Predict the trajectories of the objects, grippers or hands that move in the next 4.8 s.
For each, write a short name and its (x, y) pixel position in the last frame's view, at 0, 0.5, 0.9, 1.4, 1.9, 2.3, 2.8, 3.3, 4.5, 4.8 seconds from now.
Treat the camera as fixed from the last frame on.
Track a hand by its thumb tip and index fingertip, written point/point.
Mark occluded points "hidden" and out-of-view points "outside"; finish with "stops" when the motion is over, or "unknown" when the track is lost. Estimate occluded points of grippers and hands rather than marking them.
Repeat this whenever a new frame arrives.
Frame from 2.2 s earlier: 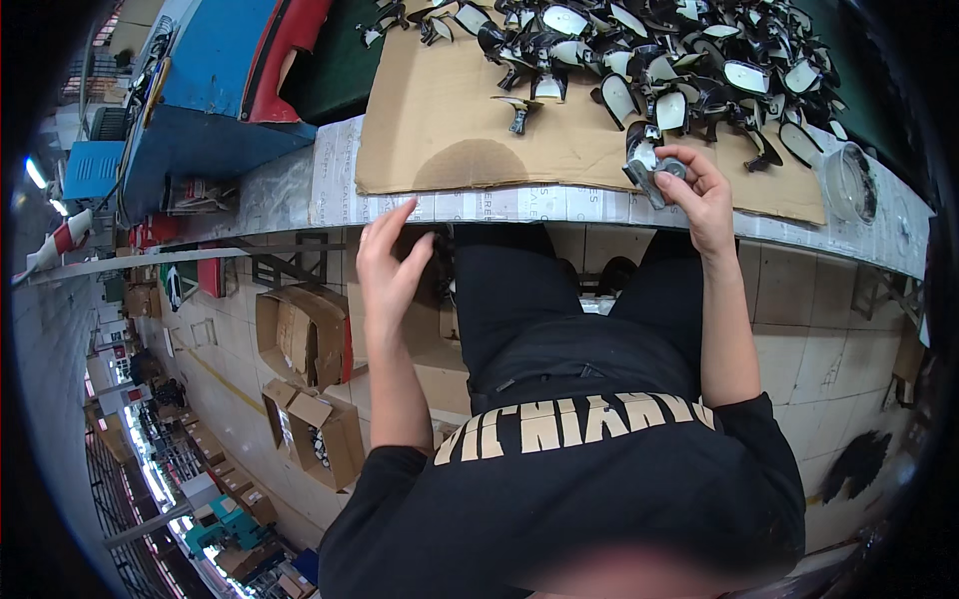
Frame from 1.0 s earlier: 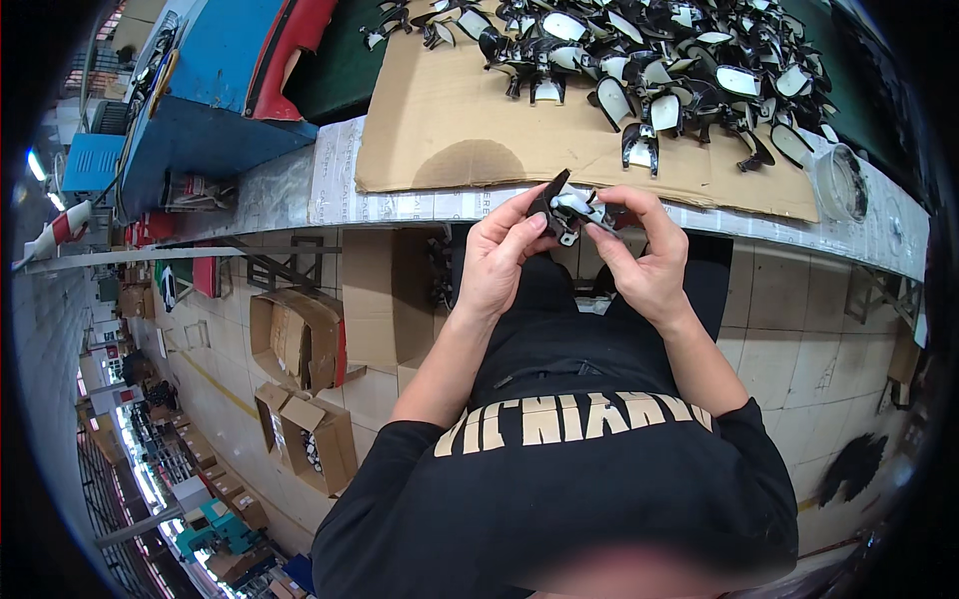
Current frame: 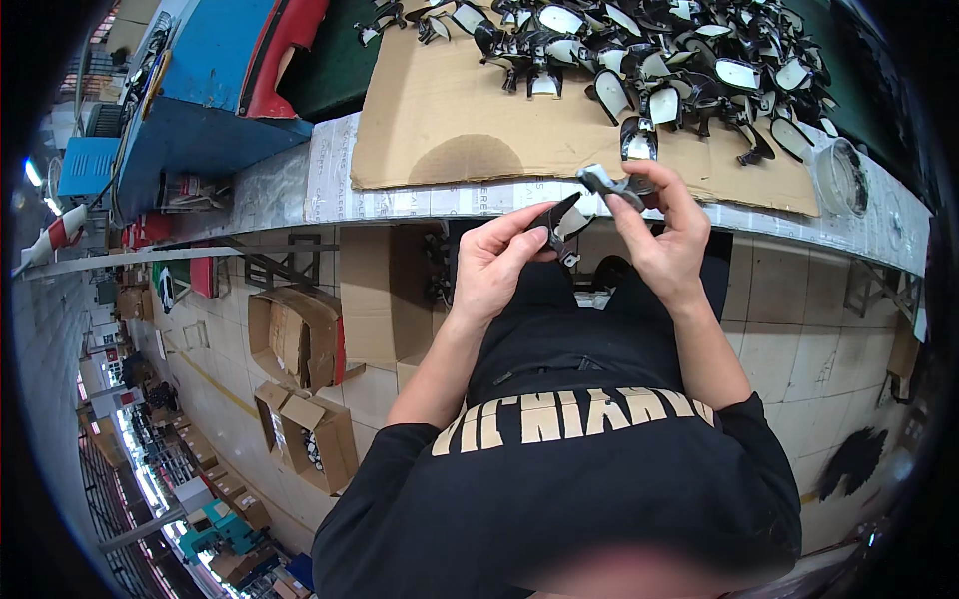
small grey applicator brush: (614, 186) (600, 210) (609, 199) (626, 185) (661, 165) (659, 165) (659, 167) (661, 166) (615, 208) (592, 219)
black and white shoe heel: (560, 223) (546, 215) (536, 214) (525, 215) hidden hidden hidden hidden hidden hidden
black and white shoe heel: hidden hidden hidden hidden (511, 69) (504, 74) (527, 117) (530, 113) (553, 200) (551, 215)
black and white shoe heel: hidden hidden hidden hidden hidden hidden (546, 124) (573, 126) stops
left hand: (539, 230)/(547, 199) (521, 221)/(535, 195) (507, 218)/(521, 195) (492, 218)/(508, 197) (415, 210)/(413, 197) (494, 77)/(485, 64) (509, 114)/(507, 103) (541, 134)/(516, 117) (529, 198)/(545, 174) (535, 223)/(549, 192)
right hand: (615, 205)/(627, 173) (602, 222)/(613, 191) (606, 219)/(617, 187) (625, 197)/(635, 170) (672, 166)/(669, 146) (666, 165)/(664, 147) (666, 167)/(665, 148) (668, 166)/(667, 148) (622, 223)/(635, 187) (601, 236)/(612, 208)

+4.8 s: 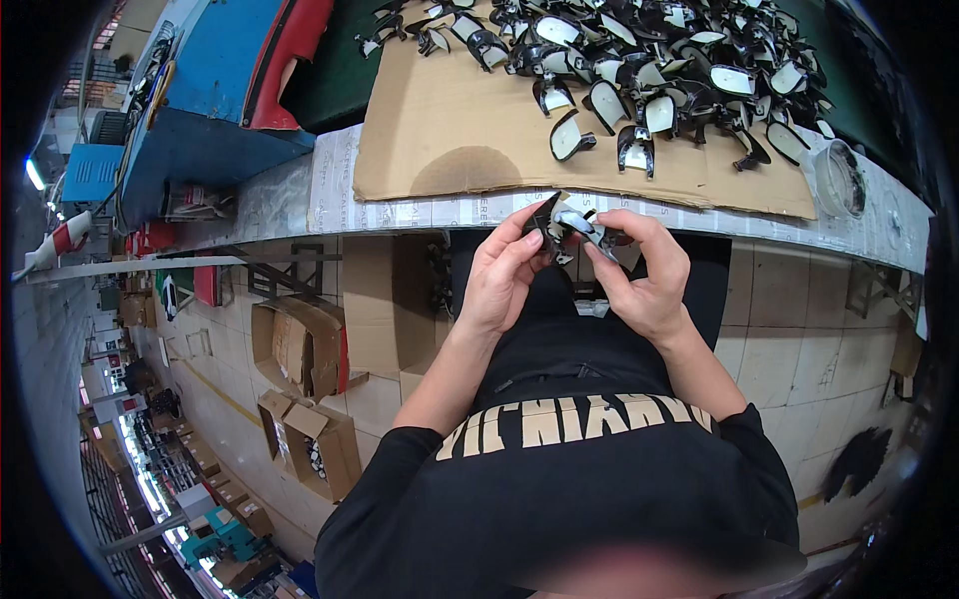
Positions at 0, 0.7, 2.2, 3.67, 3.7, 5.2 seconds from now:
small grey applicator brush: (587, 229) (585, 252) (641, 192) (605, 255) (613, 248) (620, 208)
black and white shoe heel: (548, 226) (560, 236) (457, 256) hidden hidden hidden
black and white shoe heel: (568, 136) (568, 136) (568, 136) (553, 215) (553, 216) (538, 235)
left hand: (532, 234)/(546, 203) (535, 241)/(549, 212) (437, 260)/(445, 235) (528, 220)/(539, 195) (528, 222)/(539, 197) (507, 242)/(524, 226)
right hand: (597, 246)/(608, 218) (595, 265)/(602, 231) (642, 205)/(653, 178) (604, 277)/(615, 233) (609, 267)/(623, 222) (620, 224)/(632, 192)

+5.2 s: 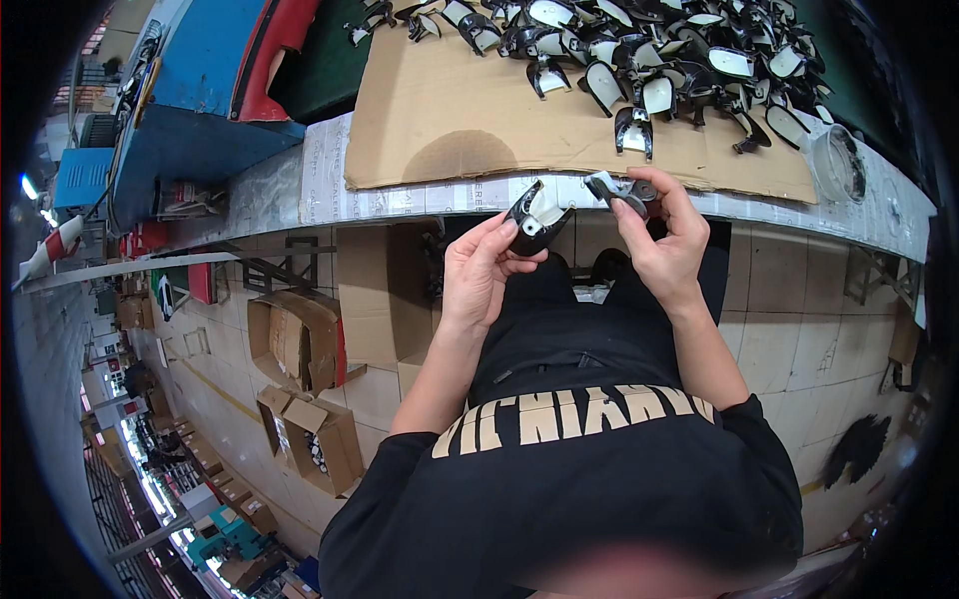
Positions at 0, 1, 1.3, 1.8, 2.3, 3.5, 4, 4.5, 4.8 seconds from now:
small grey applicator brush: (619, 190) (616, 118) (617, 170) (608, 184) (589, 204) (593, 214) (615, 182) (582, 214) (627, 164)
black and white shoe heel: (634, 132) (634, 132) (604, 197) (579, 237) (534, 207) (529, 218) (531, 214) (527, 212) (491, 210)
left hand: (503, 227)/(520, 210) (574, 164)/(573, 139) (573, 203)/(582, 161) (559, 250)/(576, 200) (544, 236)/(517, 177) (538, 252)/(513, 196) (534, 250)/(513, 193) (533, 245)/(509, 192) (493, 245)/(469, 196)
right hand: (619, 206)/(631, 173) (627, 114)/(626, 94) (638, 160)/(611, 138) (632, 180)/(599, 158) (592, 225)/(605, 188) (593, 230)/(605, 193) (614, 197)/(627, 165) (586, 227)/(594, 193) (630, 172)/(640, 144)

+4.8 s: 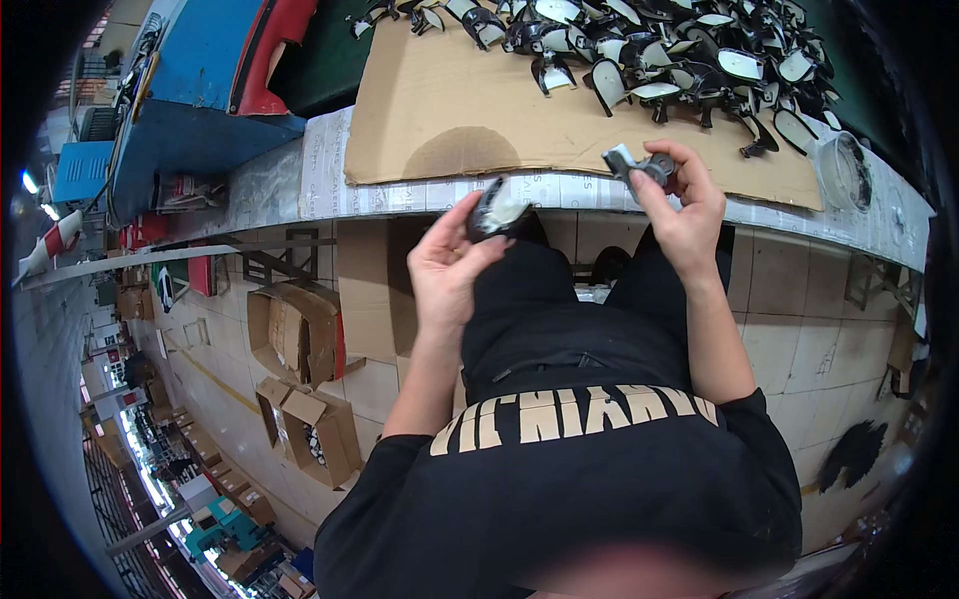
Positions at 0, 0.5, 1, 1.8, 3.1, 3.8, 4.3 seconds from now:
small grey applicator brush: (635, 166) (674, 142) (675, 142) (599, 196) (593, 237) (649, 156) (666, 142)
black and white shoe heel: (553, 72) (553, 72) (558, 94) (556, 198) (546, 226) (475, 234) hidden
left hand: (496, 244)/(473, 194) (441, 187)/(432, 155) (556, 90)/(537, 81) (566, 222)/(549, 160) (553, 260)/(539, 199) (471, 268)/(461, 215) (440, 104)/(431, 79)
right hand: (638, 175)/(649, 147) (682, 142)/(680, 121) (681, 143)/(683, 122) (608, 218)/(620, 183) (599, 250)/(607, 213) (651, 162)/(659, 134) (675, 143)/(674, 121)

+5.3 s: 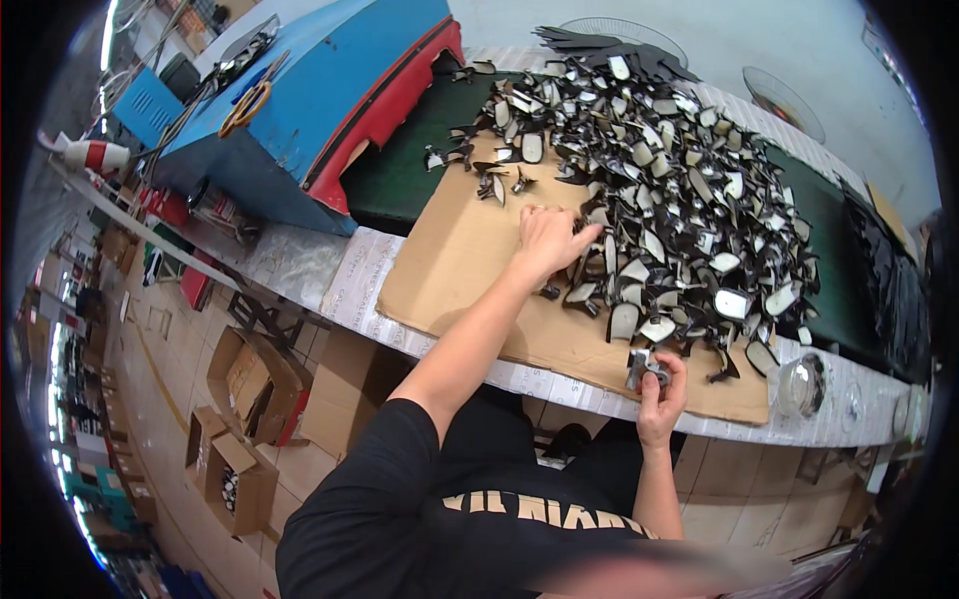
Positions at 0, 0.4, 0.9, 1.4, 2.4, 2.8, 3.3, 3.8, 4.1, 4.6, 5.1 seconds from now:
small grey applicator brush: (646, 370) (652, 377) (651, 383) (648, 381) (649, 369) (663, 373) (659, 390) (658, 364) (658, 360) (672, 364) (828, 391)
pile of black and white shoe heels: (667, 202) (667, 202) (665, 200) (663, 209) (660, 216) (657, 213) (653, 211) (666, 231) (674, 248) (687, 246) (687, 246)
left hand: (592, 226)/(569, 219) (446, 144)/(414, 137) (486, 124)/(486, 128) (554, 156)/(555, 141) (550, 188)/(547, 183) (475, 132)/(445, 122) (545, 128)/(535, 116) (554, 164)/(558, 164) (543, 182)/(542, 179) (532, 234)/(518, 212) (530, 361)/(537, 337)
right hand: (648, 375)/(658, 358) (657, 383)/(665, 366) (654, 387)/(665, 373) (653, 385)/(663, 371) (654, 374)/(662, 357) (666, 379)/(674, 365) (661, 394)/(670, 382) (663, 370)/(670, 354) (663, 364)/(667, 350) (675, 367)/(679, 355) (821, 391)/(836, 379)

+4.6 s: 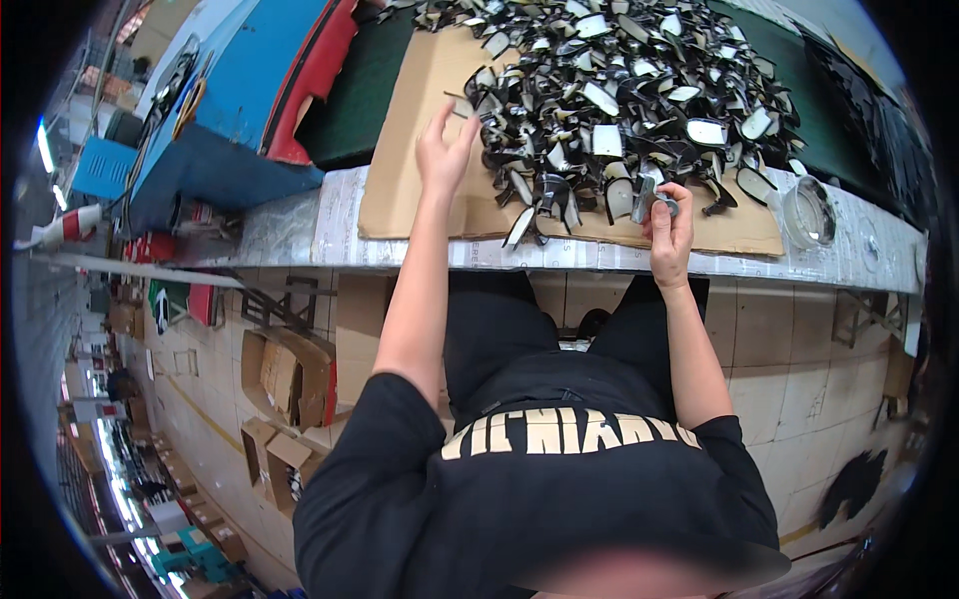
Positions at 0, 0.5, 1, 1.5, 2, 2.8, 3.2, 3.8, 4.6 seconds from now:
small grey applicator brush: (653, 202) (831, 207) (816, 201) (831, 207) (837, 220) (836, 224) (835, 228) (679, 264) (589, 301)
black and white shoe heel: (520, 228) (513, 229) (463, 242) (432, 226) (443, 225) (454, 218) (451, 217) (548, 262) (545, 277)
left hand: (475, 120)/(457, 107) (508, 236)/(509, 212) (450, 234)/(460, 208) (430, 226)/(430, 205) (442, 219)/(443, 205) (444, 224)/(448, 202) (448, 226)/(449, 201) (551, 285)/(534, 234) (550, 298)/(537, 247)
right hand: (657, 203)/(658, 192) (823, 208)/(835, 193) (814, 211)/(821, 199) (833, 216)/(841, 202) (838, 234)/(846, 217) (841, 241)/(849, 223) (840, 248)/(849, 229) (690, 276)/(703, 234) (597, 313)/(604, 277)

